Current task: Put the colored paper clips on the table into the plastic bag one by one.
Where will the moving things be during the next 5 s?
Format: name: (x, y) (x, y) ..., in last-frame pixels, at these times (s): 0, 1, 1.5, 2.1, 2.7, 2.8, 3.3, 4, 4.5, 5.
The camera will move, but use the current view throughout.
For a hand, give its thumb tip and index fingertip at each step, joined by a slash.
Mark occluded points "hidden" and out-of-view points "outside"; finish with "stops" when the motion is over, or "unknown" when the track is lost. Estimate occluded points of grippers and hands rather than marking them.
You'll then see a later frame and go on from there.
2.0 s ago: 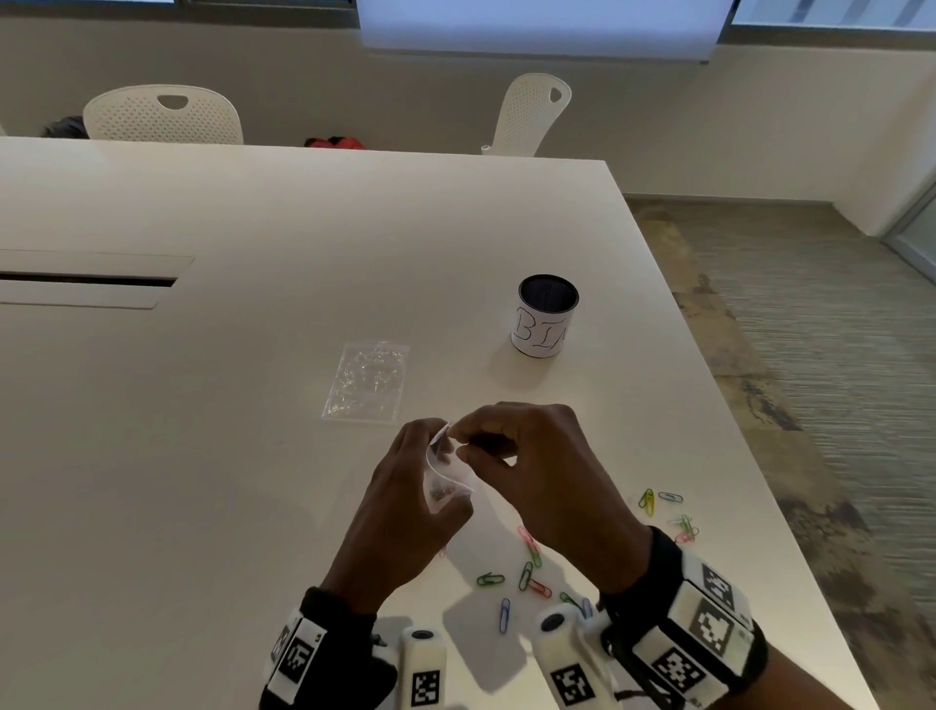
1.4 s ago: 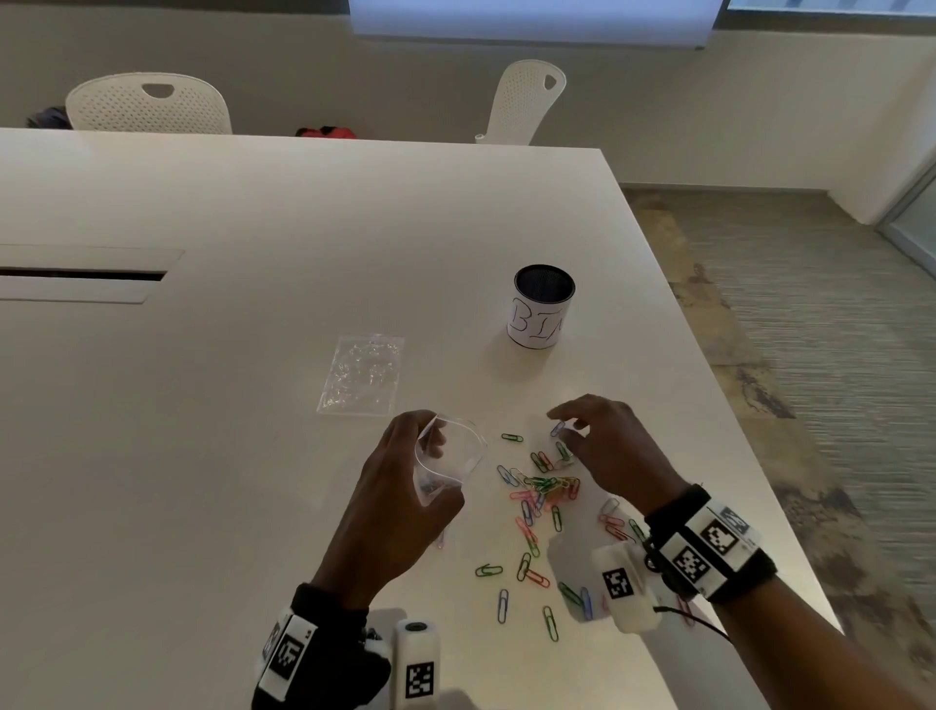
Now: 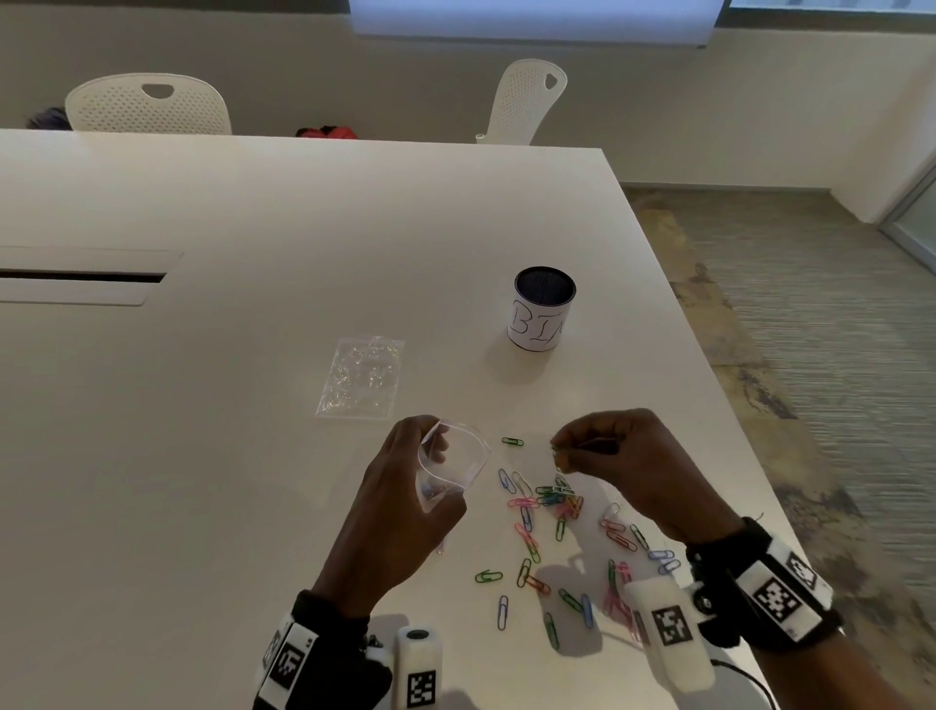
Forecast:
bunch of mixed colored paper clips: (522, 508) hidden hidden (524, 505) (529, 511) (528, 511) (549, 496) (478, 434) hidden hidden
left hand: (459, 495)/(447, 439) (459, 496)/(445, 441) (460, 498)/(446, 438) (460, 497)/(450, 440) (458, 496)/(449, 437) (459, 496)/(449, 438) (458, 497)/(448, 438) (466, 497)/(456, 441) (476, 493)/(461, 441) (485, 480)/(460, 435)
right hand: (562, 461)/(556, 447) (508, 555)/(490, 535) (513, 582)/(501, 578) (523, 473)/(495, 456) (537, 538)/(505, 510) (537, 536)/(508, 513) (554, 492)/(546, 493) (482, 420)/(473, 404) (451, 462)/(435, 452) (543, 423)/(533, 395)

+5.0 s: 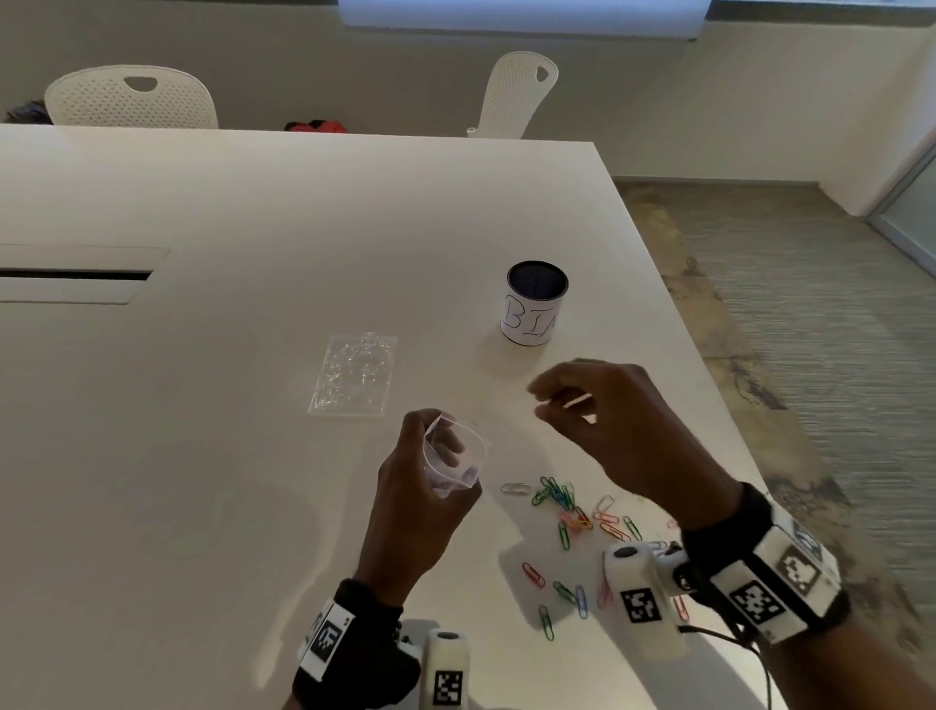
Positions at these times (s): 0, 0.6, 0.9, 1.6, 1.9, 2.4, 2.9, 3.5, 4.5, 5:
bunch of green and red paper clips: (567, 507) (562, 496) (555, 496) (569, 500) (567, 461) (466, 448) hidden hidden hidden hidden
bunch of pink and yellow paper clips: hidden hidden hidden hidden (619, 581) (619, 581) (619, 581) (619, 581) (618, 528) (591, 522)
right hand: (536, 416)/(526, 388) (561, 522)/(553, 472) (542, 532)/(534, 462) (558, 503)/(555, 505) (569, 468)/(565, 460) (468, 447)/(463, 435) (532, 439)/(526, 431) (696, 505)/(675, 462) (599, 562)/(617, 521) (576, 529)/(577, 504)

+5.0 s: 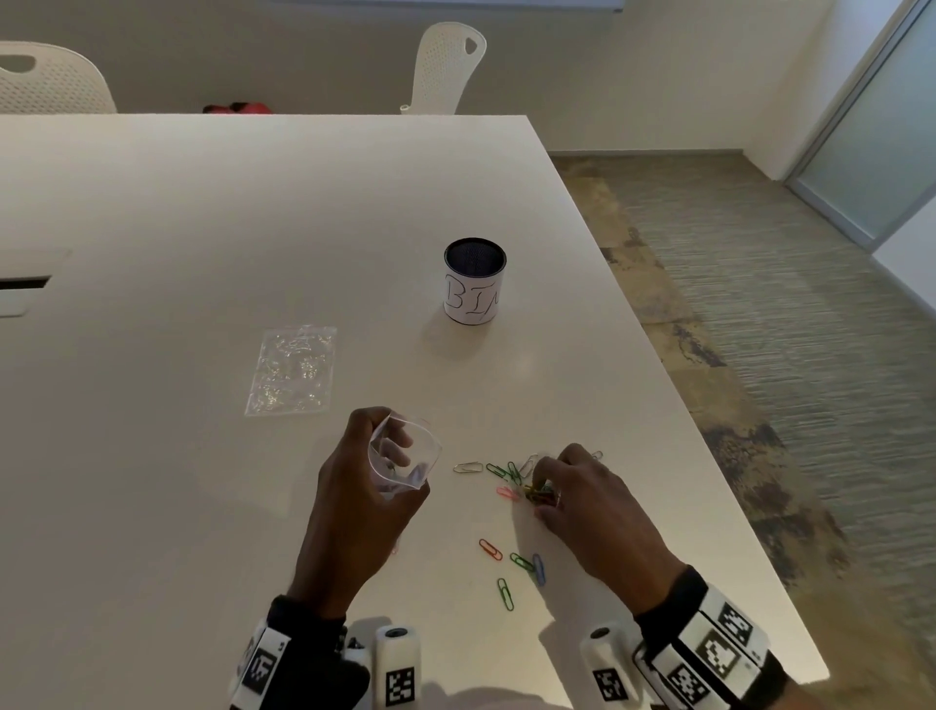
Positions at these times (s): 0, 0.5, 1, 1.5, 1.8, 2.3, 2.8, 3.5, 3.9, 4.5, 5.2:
bunch of pink and yellow paper clips: (540, 492) (536, 474) (511, 435) (391, 441) hidden hidden hidden hidden hidden hidden hidden
bunch of pink and blue paper clips: hidden hidden (546, 500) (546, 500) (546, 500) (546, 500) (546, 500) (545, 490) (534, 485) (535, 462) (394, 438)
right hand: (528, 500)/(528, 476) (541, 478)/(540, 472) (525, 446)/(520, 432) (413, 450)/(399, 432) (420, 433)/(403, 423) (597, 435)/(576, 424) (582, 520)/(572, 483) (538, 498)/(553, 468) (515, 488)/(521, 475) (541, 455)/(537, 444) (407, 435)/(392, 427)

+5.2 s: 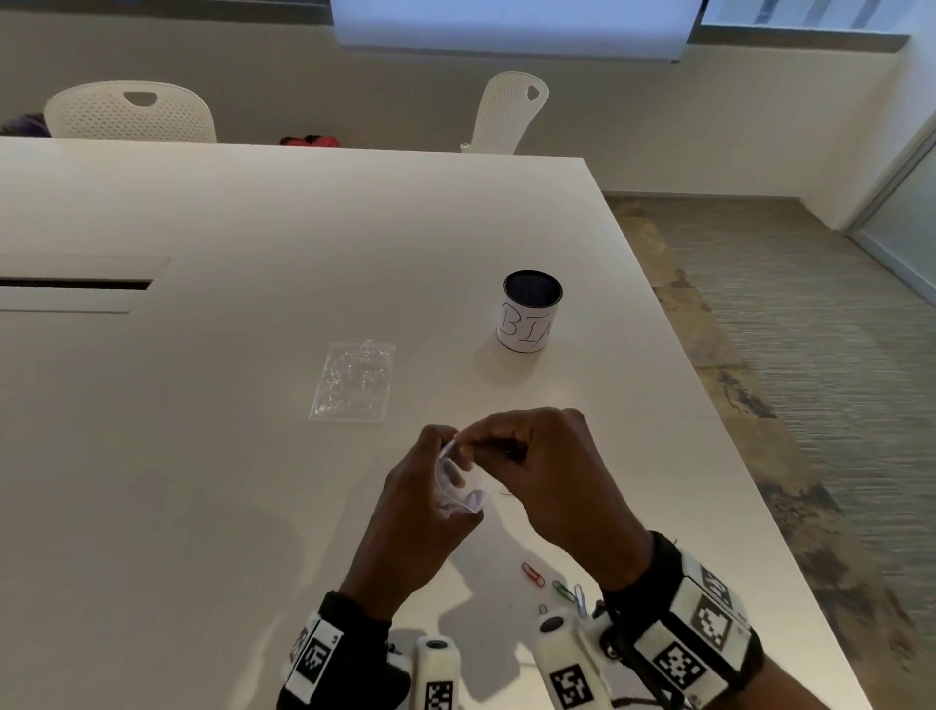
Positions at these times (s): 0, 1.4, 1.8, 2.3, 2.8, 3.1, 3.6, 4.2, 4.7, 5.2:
bunch of green paper clips: hidden (538, 507) (541, 505) (544, 462) (462, 457) hidden hidden hidden hidden hidden
bunch of red, green and blue paper clips: (557, 591) (557, 591) (557, 591) (557, 591) (557, 591) (557, 591) (557, 591) (535, 565) hidden hidden
right hand: (469, 449)/(456, 440) (531, 509)/(526, 498) (540, 497)/(535, 492) (551, 457)/(546, 449) (470, 452)/(458, 442) (521, 451)/(512, 445) (563, 650)/(566, 557) (524, 581)/(522, 536) (524, 564)/(511, 557) (538, 521)/(521, 512)

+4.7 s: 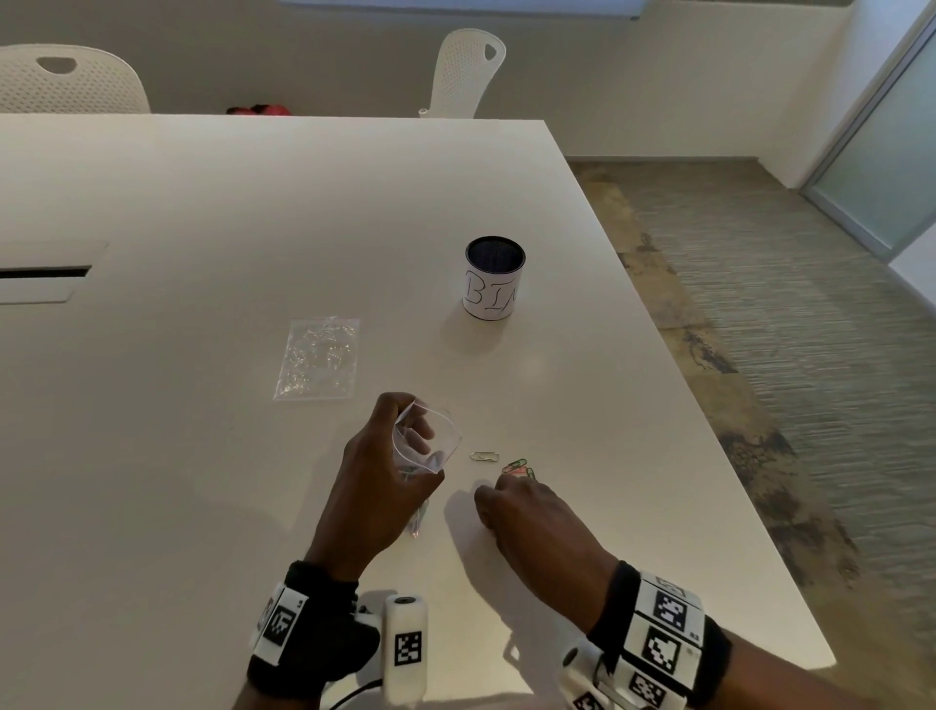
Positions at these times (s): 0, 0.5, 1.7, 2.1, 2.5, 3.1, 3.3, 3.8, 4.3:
bunch of white, pink and green paper clips: (507, 464) (507, 464) (507, 464) (484, 450) (474, 452) (497, 438) (516, 414) (426, 392) hidden
right hand: (498, 523)/(485, 518) (510, 481)/(493, 474) (540, 480)/(520, 442) (501, 473)/(492, 449) (486, 467)/(472, 459) (511, 442)/(513, 446) (529, 420)/(541, 432) (462, 401)/(455, 395) (423, 415)/(422, 411)

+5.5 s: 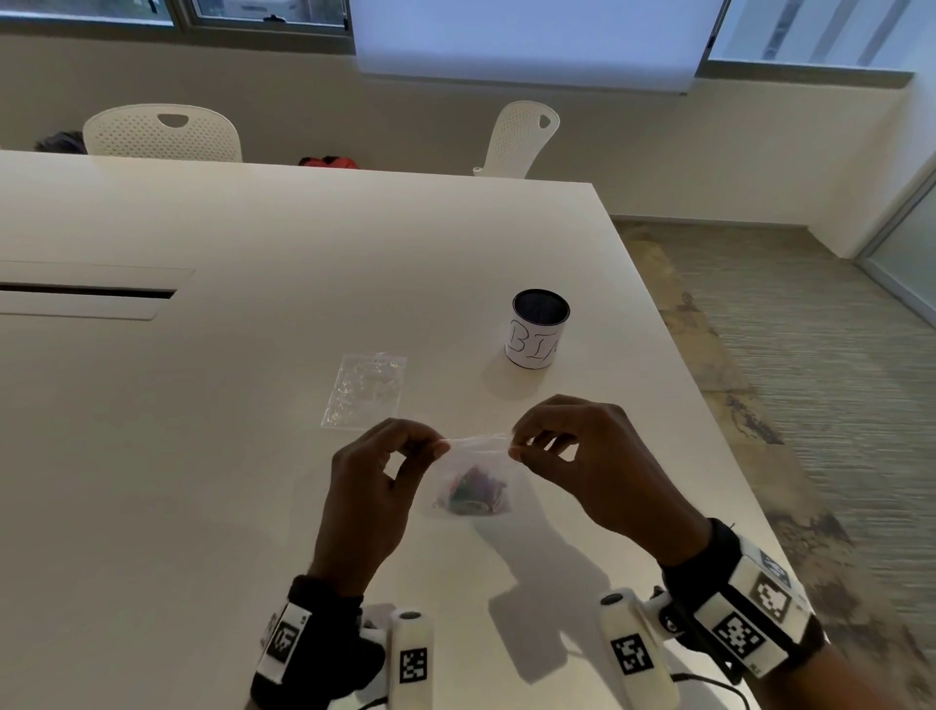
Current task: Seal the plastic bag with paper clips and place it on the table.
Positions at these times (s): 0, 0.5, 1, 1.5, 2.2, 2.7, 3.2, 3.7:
clear zip plastic bag: (475, 477) (513, 514) (517, 511) (516, 507) (515, 508) (510, 491) (472, 454) (449, 409)
left hand: (440, 450)/(440, 451) (481, 469)/(479, 480) (480, 469)/(484, 470) (488, 466)/(488, 465) (508, 461)/(509, 462) (492, 454)/(490, 452) (438, 411)/(440, 417) (446, 370)/(444, 368)
right hand: (515, 451)/(515, 450) (555, 470)/(564, 448) (556, 465)/(567, 444) (539, 463)/(539, 456) (527, 463)/(529, 463) (537, 455)/(542, 459) (501, 412)/(501, 419) (455, 407)/(456, 371)

